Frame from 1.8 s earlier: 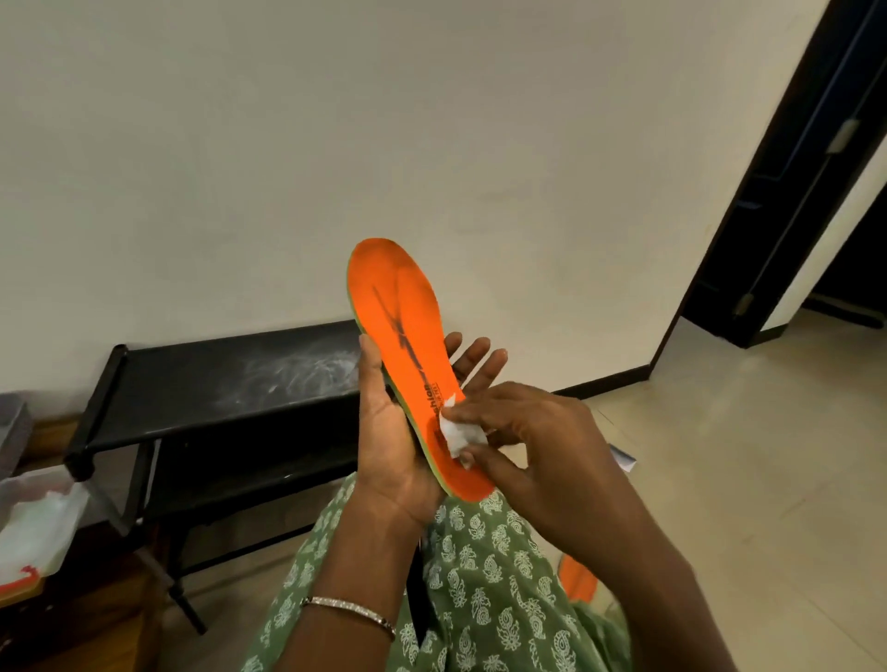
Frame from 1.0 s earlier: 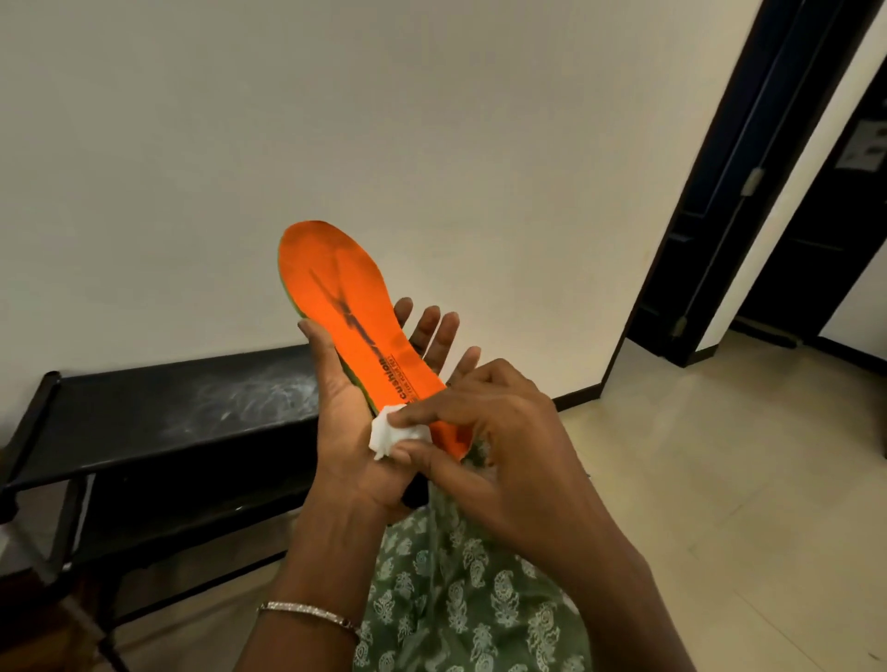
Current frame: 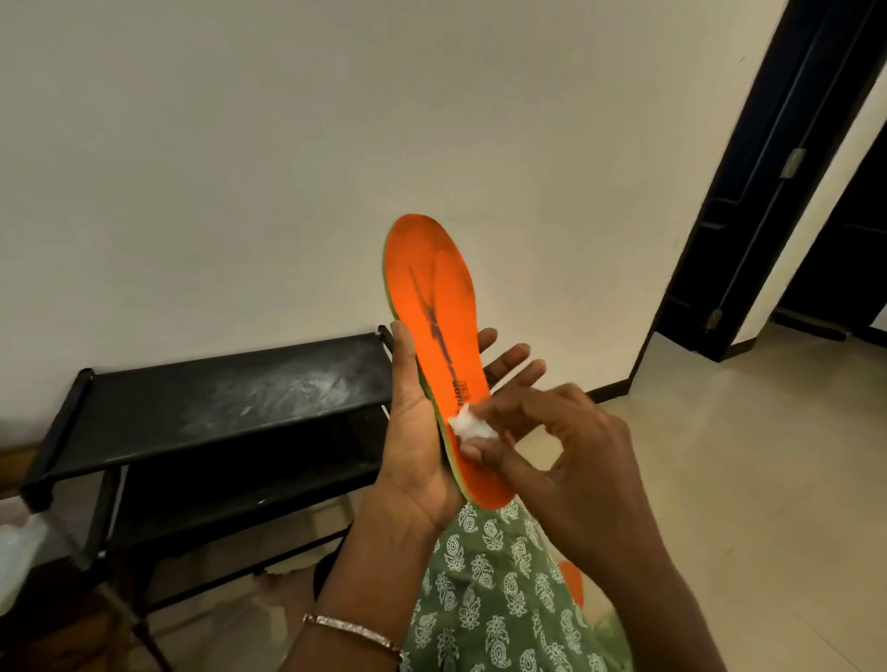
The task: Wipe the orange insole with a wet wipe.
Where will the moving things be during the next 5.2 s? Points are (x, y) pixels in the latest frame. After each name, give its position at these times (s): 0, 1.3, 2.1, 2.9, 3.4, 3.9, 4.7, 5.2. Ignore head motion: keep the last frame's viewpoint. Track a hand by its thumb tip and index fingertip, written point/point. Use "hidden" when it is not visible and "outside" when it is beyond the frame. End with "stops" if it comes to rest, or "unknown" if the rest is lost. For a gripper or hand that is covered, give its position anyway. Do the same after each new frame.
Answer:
orange insole: (445, 353) (418, 344) (411, 352) (465, 361) (448, 341) (436, 357) (445, 349) (447, 359)
white wet wipe: (470, 424) (430, 454) (428, 469) (452, 415) (445, 365) (428, 410) (435, 385) (437, 389)
left hand: (409, 325)/(498, 337) (376, 326)/(479, 340) (372, 325)/(473, 342) (426, 338)/(515, 376) (409, 331)/(492, 354) (395, 333)/(484, 355) (401, 334)/(480, 359) (409, 337)/(474, 356)
right hand: (463, 449)/(470, 411) (431, 473)/(428, 443) (432, 488)/(426, 454) (457, 421)/(457, 396) (445, 373)/(453, 352) (419, 411)/(429, 394) (436, 399)/(440, 374) (434, 396)/(435, 385)

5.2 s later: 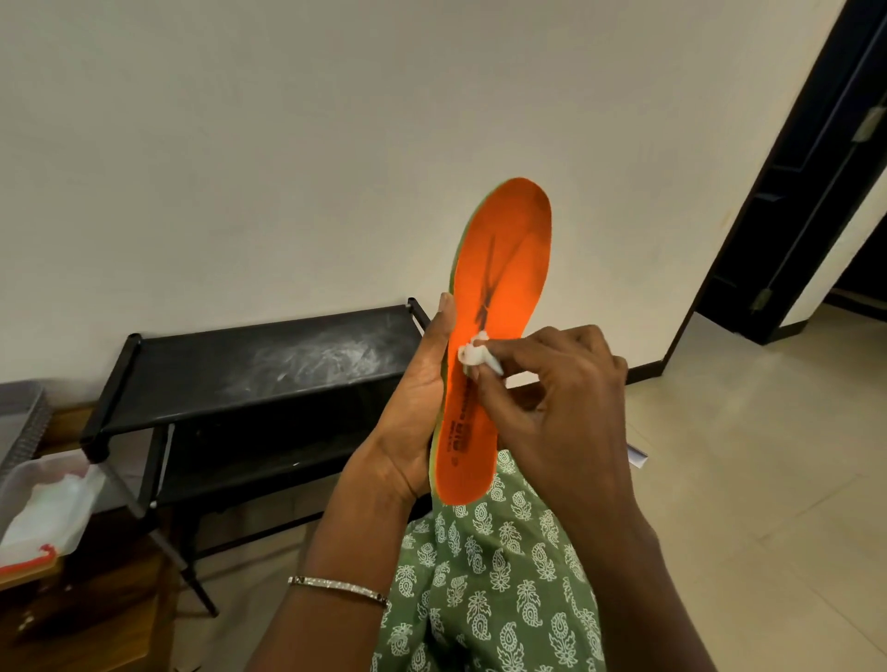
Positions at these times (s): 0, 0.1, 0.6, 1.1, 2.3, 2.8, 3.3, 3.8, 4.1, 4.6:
orange insole: (486, 327) (480, 334) (486, 333) (496, 336) (476, 335) (472, 332) (463, 338) (466, 345) (474, 343) (466, 345)
white wet wipe: (478, 356) (460, 400) (465, 385) (475, 365) (457, 359) (460, 343) (461, 337) (476, 334) (462, 380) (453, 382)
left hand: (449, 303)/(515, 326) (445, 303)/(519, 326) (448, 301)/(518, 328) (459, 304)/(523, 332) (436, 310)/(516, 337) (432, 310)/(510, 330) (425, 306)/(503, 324) (436, 310)/(509, 330) (432, 312)/(505, 333) (425, 314)/(500, 338)
right hand: (475, 363)/(476, 352) (453, 402)/(454, 403) (460, 383)/(461, 380) (472, 370)/(475, 362) (458, 364)/(463, 362) (461, 344)/(466, 337) (455, 331)/(464, 335) (468, 324)/(484, 319) (456, 381)/(468, 382) (446, 390)/(458, 387)

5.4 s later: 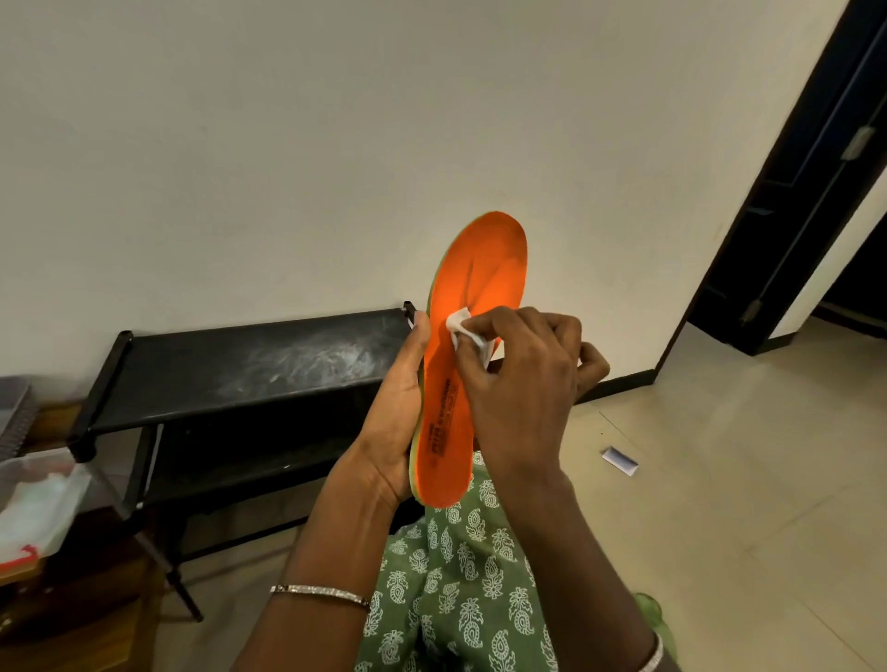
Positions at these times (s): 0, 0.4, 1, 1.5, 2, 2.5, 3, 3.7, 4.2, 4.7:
orange insole: (455, 358) (461, 340) (445, 351) (468, 365) (472, 362) (471, 359) (466, 358) (464, 371) (464, 377) (463, 382)
white wet wipe: (467, 333) (452, 365) (464, 365) (496, 346) (455, 393) (451, 387) (446, 379) (492, 326) (496, 339) (498, 344)
left hand: (425, 321)/(492, 335) (418, 322)/(486, 340) (410, 314)/(491, 334) (436, 323)/(510, 347) (441, 320)/(504, 349) (436, 321)/(502, 351) (430, 321)/(496, 349) (434, 325)/(509, 360) (436, 324)/(503, 372) (438, 335)/(507, 384)
right hand: (461, 333)/(469, 329) (447, 366)/(457, 365) (463, 355)/(471, 338) (506, 342)/(512, 330) (449, 397)/(450, 382) (451, 395)/(450, 378) (442, 387)/(446, 373) (498, 331)/(497, 318) (522, 341)/(498, 325) (523, 350)/(497, 336)

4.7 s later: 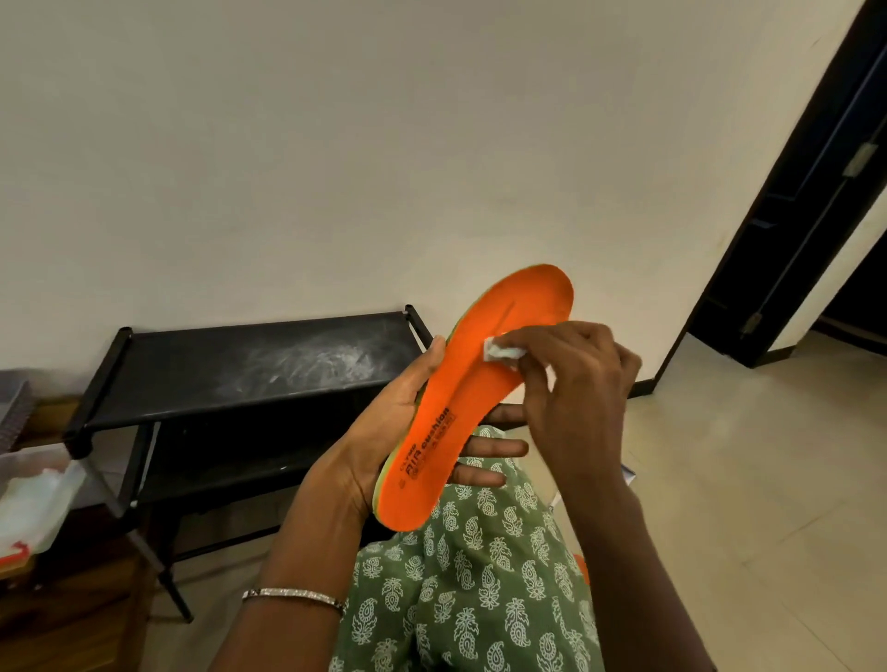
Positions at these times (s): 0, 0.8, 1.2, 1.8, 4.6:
white wet wipe: (500, 351) (443, 400) (452, 387) (447, 412) (463, 382)
right hand: (525, 357)/(499, 343) (465, 406)/(440, 390) (470, 391)/(451, 375) (471, 407)/(449, 395) (454, 385)/(458, 378)

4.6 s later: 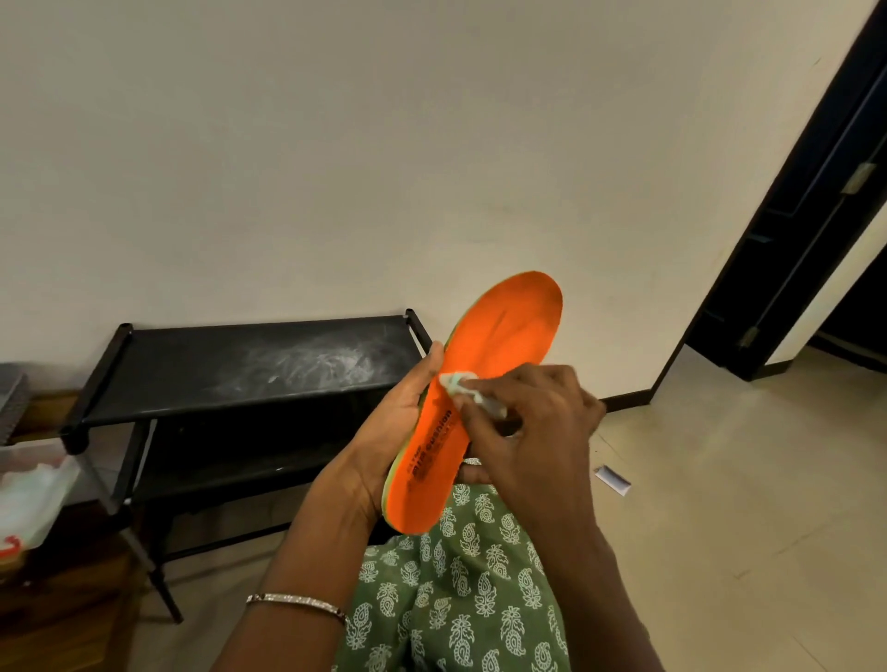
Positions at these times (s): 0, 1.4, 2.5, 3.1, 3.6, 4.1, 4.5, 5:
orange insole: (457, 396) (465, 393) (460, 397) (455, 372) (450, 353) (377, 375) (385, 377) (374, 382)
white wet wipe: (466, 388) (484, 373) (480, 373) (529, 357) (564, 348) (503, 385) (460, 391) (479, 398)
left hand: (445, 347)/(500, 384) (448, 345)/(522, 386) (443, 347)/(519, 392) unknown
right hand: (457, 391)/(460, 384) (489, 368)/(489, 359) (488, 368)/(492, 364) (533, 356)/(540, 349) (563, 348)/(574, 349) (507, 388)/(520, 380) (472, 405)/(469, 376) (497, 416)/(494, 385)

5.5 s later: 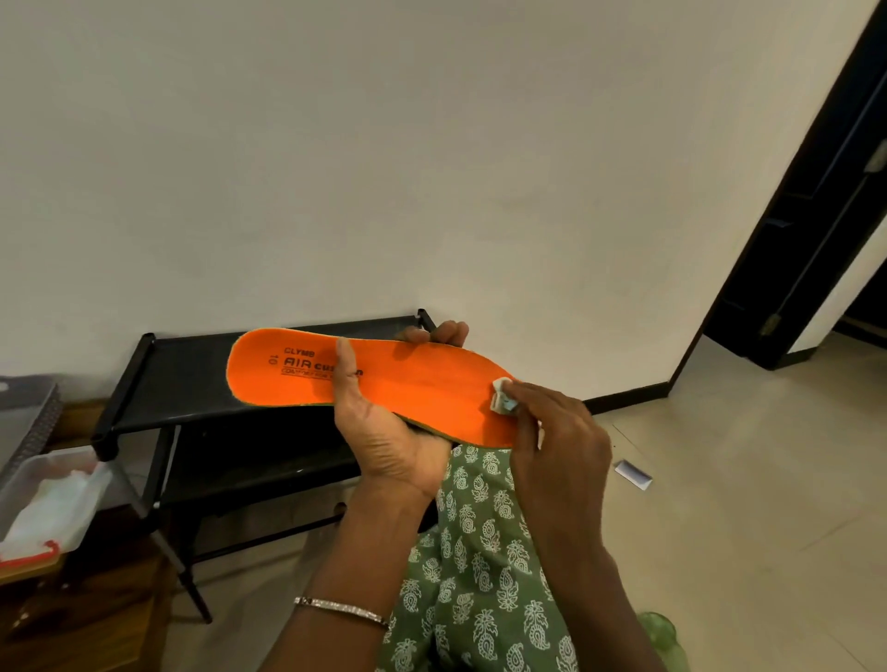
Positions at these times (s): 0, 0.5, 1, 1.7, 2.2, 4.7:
orange insole: (381, 380) (385, 378) (399, 380) (400, 382) (420, 387) (396, 394)
white wet wipe: (503, 396) (496, 403) (477, 397) (516, 398) (497, 396) (509, 412)
left hand: (357, 339)/(433, 338) (373, 339)/(443, 343) (392, 343)/(460, 350) (388, 340)/(460, 348) (408, 346)/(477, 356) (368, 351)/(447, 357)
right hand: (521, 415)/(512, 382) (510, 415)/(500, 386) (493, 414)/(478, 382) (524, 404)/(523, 383) (512, 404)/(505, 383) (517, 416)/(508, 399)

